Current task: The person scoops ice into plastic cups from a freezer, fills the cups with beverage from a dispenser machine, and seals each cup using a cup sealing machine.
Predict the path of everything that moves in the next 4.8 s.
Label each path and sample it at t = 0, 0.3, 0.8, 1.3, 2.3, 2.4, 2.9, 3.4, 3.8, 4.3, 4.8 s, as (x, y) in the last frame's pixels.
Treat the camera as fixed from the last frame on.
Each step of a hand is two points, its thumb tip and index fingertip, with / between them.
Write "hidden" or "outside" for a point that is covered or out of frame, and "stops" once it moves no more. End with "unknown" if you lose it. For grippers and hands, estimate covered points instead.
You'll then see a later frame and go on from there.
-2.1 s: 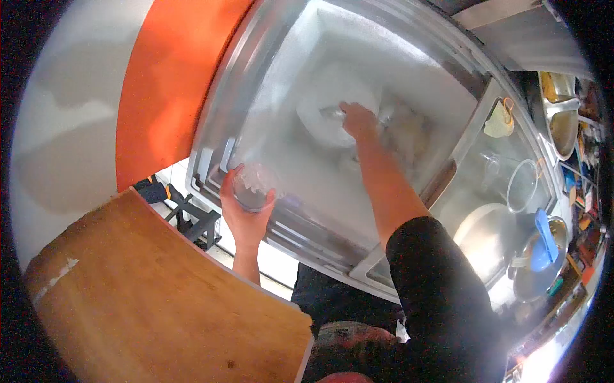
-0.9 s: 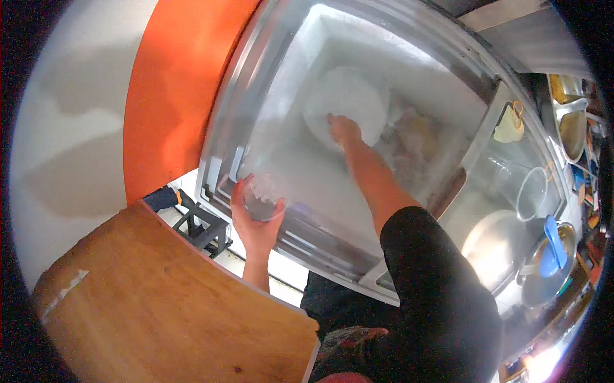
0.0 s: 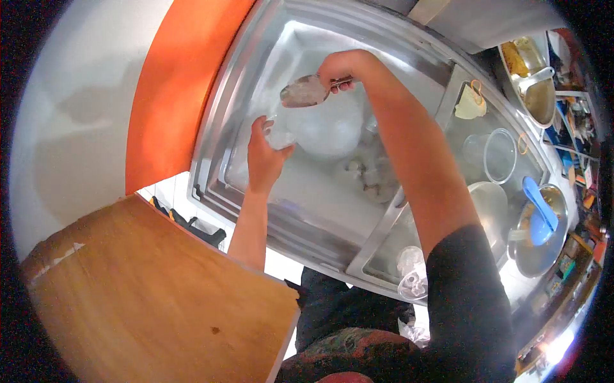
metal ice scoop: (305, 92) (304, 116) (292, 76) (301, 66) (384, 46) (400, 57) (333, 94) (338, 85) (315, 97) (312, 102) (310, 100)
clear plastic cup: (280, 134) (301, 123) (283, 120) (360, 197) (434, 226) stops
clear plastic cup: (491, 155) (491, 155) (491, 155) (491, 155) (491, 155) (495, 155) (293, 206) (281, 206) stops
left hand: (292, 147)/(266, 117) (315, 136)/(288, 107) (299, 129)/(271, 107) (385, 219)/(354, 167) (478, 175)/(495, 124) (484, 170)/(504, 117) (305, 216)/(283, 186) (291, 209)/(264, 188) (292, 209)/(261, 191) stops
right hand: (325, 89)/(331, 89) (313, 113)/(312, 110) (298, 83)/(300, 71) (310, 60)/(318, 50) (419, 41)/(415, 35) (442, 61)/(432, 51) (349, 95)/(347, 91) (333, 98)/(336, 94) (318, 116)/(323, 99) (308, 123)/(308, 105) (321, 118)/(316, 101)

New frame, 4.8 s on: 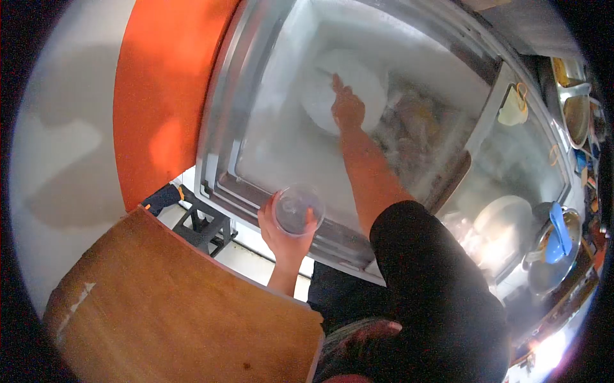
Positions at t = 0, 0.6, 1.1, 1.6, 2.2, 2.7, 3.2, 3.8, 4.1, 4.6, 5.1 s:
metal ice scoop: (328, 76) (325, 90) (338, 101) (331, 91) (338, 100) (326, 104) (344, 114) (334, 93) (340, 103) (320, 86) (331, 107)
right hand: (340, 96)/(335, 77) (338, 89)/(336, 87) (334, 92)/(333, 86) (343, 93)/(336, 82) (352, 102)/(345, 92) (339, 97)/(333, 88) (348, 109)/(348, 103) (308, 77)/(317, 75) (311, 86)/(321, 87) (302, 70)/(311, 75) (327, 80)/(327, 76)

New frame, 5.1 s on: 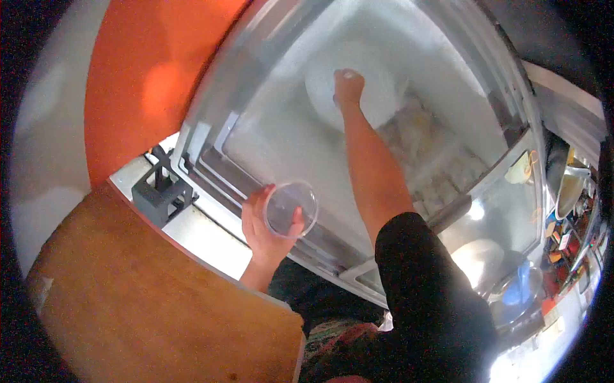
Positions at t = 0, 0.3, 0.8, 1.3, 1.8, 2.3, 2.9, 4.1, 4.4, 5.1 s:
metal ice scoop: (338, 99) (339, 100) (348, 71) (337, 94) (344, 81) (337, 92) (325, 83) (341, 100) (340, 102) (342, 87)
left hand: (299, 211)/(270, 188) (300, 210)/(270, 188) (298, 206)/(271, 185) (301, 207)/(272, 185) (297, 207)/(270, 186) (299, 213)/(272, 191) (300, 203)/(276, 179) (297, 199)/(272, 176) (298, 207)/(272, 185) (299, 207)/(274, 185)
right hand: (343, 70)/(343, 65) (342, 67)/(349, 66) (353, 57)/(356, 55) (350, 60)/(348, 61) (349, 67)/(350, 66) (359, 63)/(355, 66) (334, 53)/(337, 55) (338, 63)/(343, 64) (338, 69)/(342, 72) (347, 74)/(348, 70)

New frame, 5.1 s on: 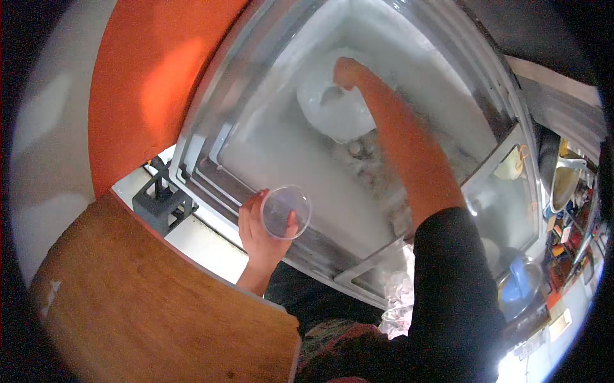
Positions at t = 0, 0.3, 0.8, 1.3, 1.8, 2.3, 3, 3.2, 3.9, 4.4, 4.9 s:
metal ice scoop: (332, 95) (331, 107) (326, 78) (315, 97) (324, 105) (329, 109) (340, 76) (345, 90) (337, 59) (324, 82) (328, 106)
clear plastic cup: (286, 213) (285, 212) (285, 212) (285, 213) (286, 212) (287, 211) (311, 138) (310, 123) (297, 124) (256, 206) (262, 208)
left hand: (290, 213)/(265, 192) (291, 213)/(264, 192) (294, 215)/(263, 192) (295, 214)/(266, 192) (295, 213)/(267, 192) (295, 215)/(268, 191) (325, 160)/(297, 122) (326, 142)/(298, 107) (321, 136)/(285, 102) (281, 207)/(241, 185) (284, 207)/(246, 185)
right hand: (337, 81)/(337, 78) (342, 109)/(343, 108) (348, 80)/(335, 70) (333, 100)/(321, 95) (344, 115)/(336, 108) (346, 116)/(348, 118) (371, 85)/(372, 85) (368, 91)/(371, 92) (368, 72)/(371, 54) (337, 92)/(332, 85) (338, 110)/(334, 102)

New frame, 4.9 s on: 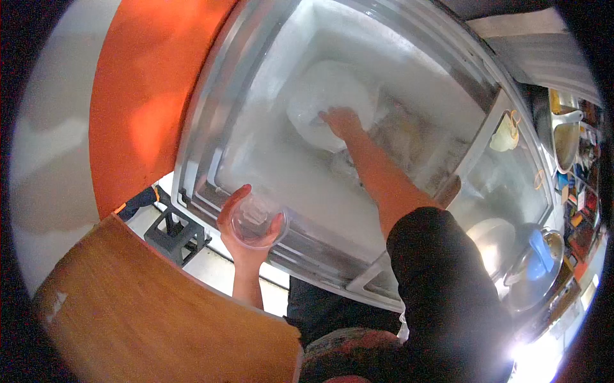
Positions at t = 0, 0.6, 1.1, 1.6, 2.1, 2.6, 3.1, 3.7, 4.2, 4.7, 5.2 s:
metal ice scoop: (319, 119) (322, 120) (329, 131) (311, 108) (320, 110) (325, 115) (341, 93) (315, 121) (315, 121) (315, 121) hidden
clear plastic cup: (432, 251) (432, 251) (432, 251) (432, 251) (432, 251) (432, 251) (432, 251) (432, 251) (432, 251) (445, 232) (454, 209)
clear plastic cup: (416, 302) (416, 302) (416, 302) (416, 302) (416, 302) (416, 302) (416, 302) (416, 302) (416, 302) (418, 301) (430, 276)
clear plastic cup: (257, 219) (256, 219) (256, 219) (257, 219) (305, 147) (330, 133) (296, 196) (314, 313) (333, 354) (299, 372) outside
left hand: (281, 217)/(239, 197) (279, 215)/(235, 198) (279, 216)/(234, 199) (286, 219)/(241, 195) (327, 157)/(289, 128) (365, 143)/(309, 105) (325, 195)/(271, 176) (336, 314)/(296, 300) (346, 352)/(331, 353) (320, 373)/(298, 369) outside
right hand: (328, 120)/(323, 113) (337, 125)/(328, 115) (341, 133)/(336, 126) (336, 107)/(336, 107) (348, 110)/(342, 108) (368, 129)/(360, 115) (358, 89)/(358, 76) (441, 162)/(432, 120) (454, 327)/(466, 318) (438, 295)/(443, 289) (448, 263)/(452, 255)

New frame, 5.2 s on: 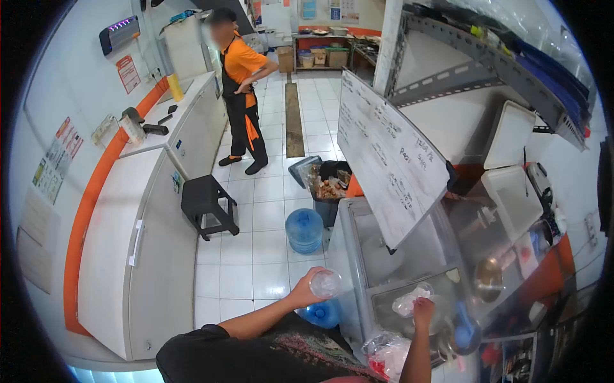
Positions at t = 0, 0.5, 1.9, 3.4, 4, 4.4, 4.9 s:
clear plastic cup: (421, 295) (409, 334) hidden hidden hidden hidden hidden
clear plastic cup: (405, 306) (376, 343) hidden hidden hidden hidden hidden
clear plastic cup: (325, 283) (285, 292) hidden hidden hidden hidden hidden
left hand: (331, 298)/(327, 271) (282, 307)/(289, 282) unknown
right hand: (416, 302)/(419, 299) (397, 347)/(401, 345) unknown

